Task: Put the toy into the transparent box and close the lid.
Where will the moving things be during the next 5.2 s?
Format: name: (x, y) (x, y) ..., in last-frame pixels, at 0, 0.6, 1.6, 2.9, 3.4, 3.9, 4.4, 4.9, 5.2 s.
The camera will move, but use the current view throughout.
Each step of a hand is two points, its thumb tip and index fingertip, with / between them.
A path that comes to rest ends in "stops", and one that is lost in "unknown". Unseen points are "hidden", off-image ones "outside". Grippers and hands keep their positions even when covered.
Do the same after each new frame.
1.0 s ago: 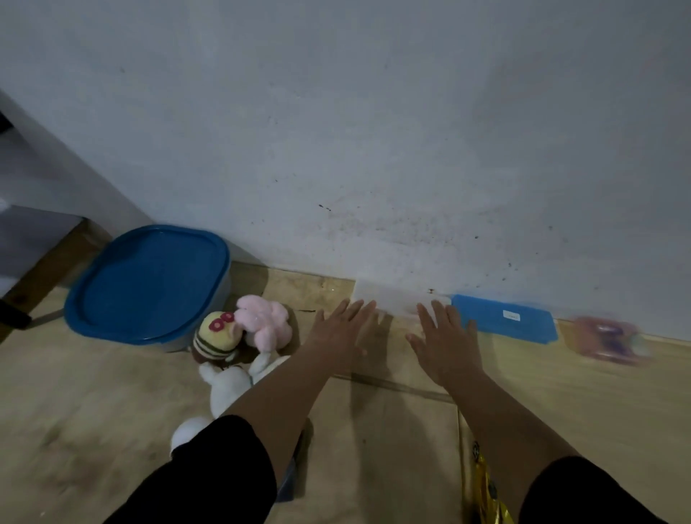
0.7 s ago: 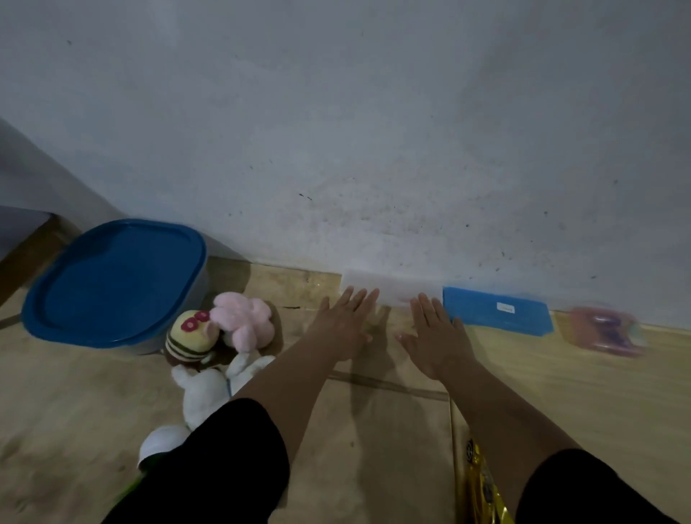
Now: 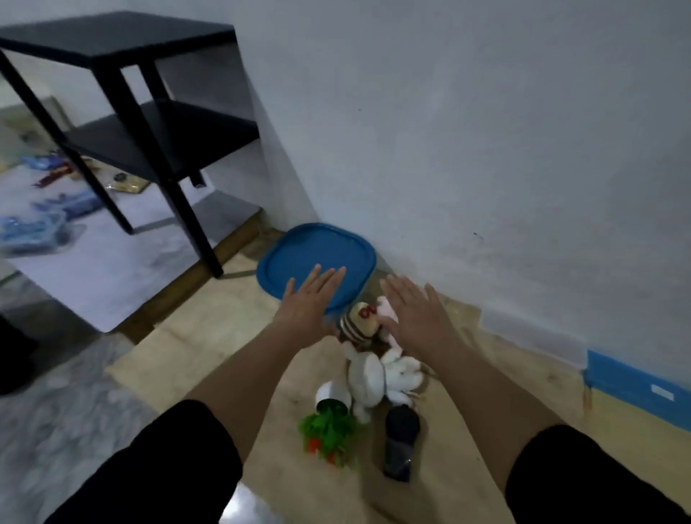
blue plastic lid: (316, 263) (316, 263) (288, 261) (251, 385) (261, 389) stops
pink and striped yellow plush toys: (368, 321) (368, 321) (368, 321) (368, 321) (368, 321) (401, 325) (404, 275) (317, 233) (315, 249)
white plush bunny: (381, 377) (381, 377) (381, 377) (381, 377) (381, 377) (373, 371) (396, 314) (317, 269) (323, 285)
left hand: (340, 324)/(340, 264) (291, 303)/(308, 259) (273, 318)/(278, 263) (257, 374)/(273, 340) (352, 333)/(406, 317) (374, 337)/(409, 322) (372, 296)/(414, 270) (301, 256)/(322, 227) (307, 279)/(327, 250)
right hand: (378, 309)/(384, 275) (313, 313)/(316, 288) (293, 311)/(294, 300) (282, 379)/(291, 352) (378, 384)/(388, 335) (388, 360)/(387, 357) (416, 310)/(422, 302) (328, 256)/(333, 256) (332, 272)/(336, 251)

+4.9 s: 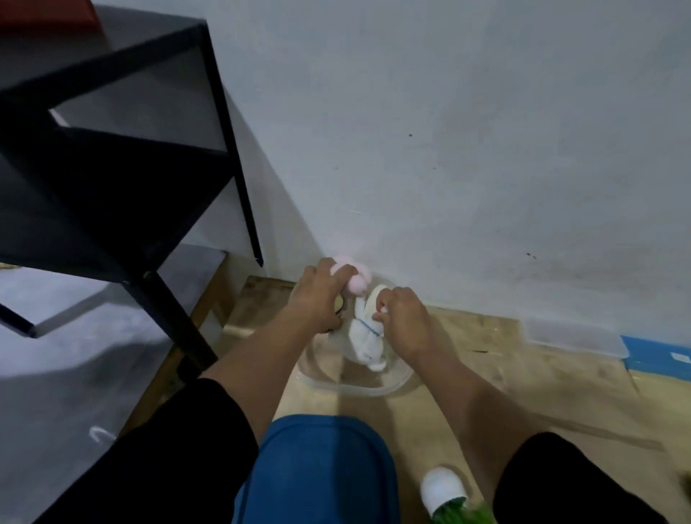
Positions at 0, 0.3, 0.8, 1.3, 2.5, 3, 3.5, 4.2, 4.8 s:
blue plastic lid: (318, 481) (318, 481) (318, 481) (318, 481) (318, 481) (318, 481) (321, 490) (332, 412) (354, 340)
pink and striped yellow plush toys: (349, 285) (339, 300) (326, 313) (326, 313) (326, 313) (326, 313) (326, 313) (326, 313) hidden
white plush bunny: (366, 332) (365, 344) (376, 352) (376, 352) (376, 352) (376, 352) (376, 352) hidden hidden
small artificial plant in white pot: (450, 503) (450, 503) (450, 503) (467, 518) (355, 358) (346, 364) (346, 364) hidden hidden
small black toy: (525, 510) (525, 510) (525, 510) (520, 500) (385, 315) (393, 320) (393, 320) (393, 320) hidden
left hand: (336, 318)/(349, 275) (339, 340)/(350, 297) (402, 356)/(403, 301) outside/(474, 480) (371, 370)/(367, 314) (362, 388)/(342, 341) outside/(264, 486) (314, 457)/(270, 406) (347, 347)/(316, 321)
right hand: (378, 314)/(383, 312) (375, 327)/(368, 298) (436, 365)/(428, 315) outside/(499, 480) (371, 332)/(367, 302) (380, 382)/(372, 344) outside/(364, 474) (366, 478)/(384, 411) (386, 359)/(399, 319)

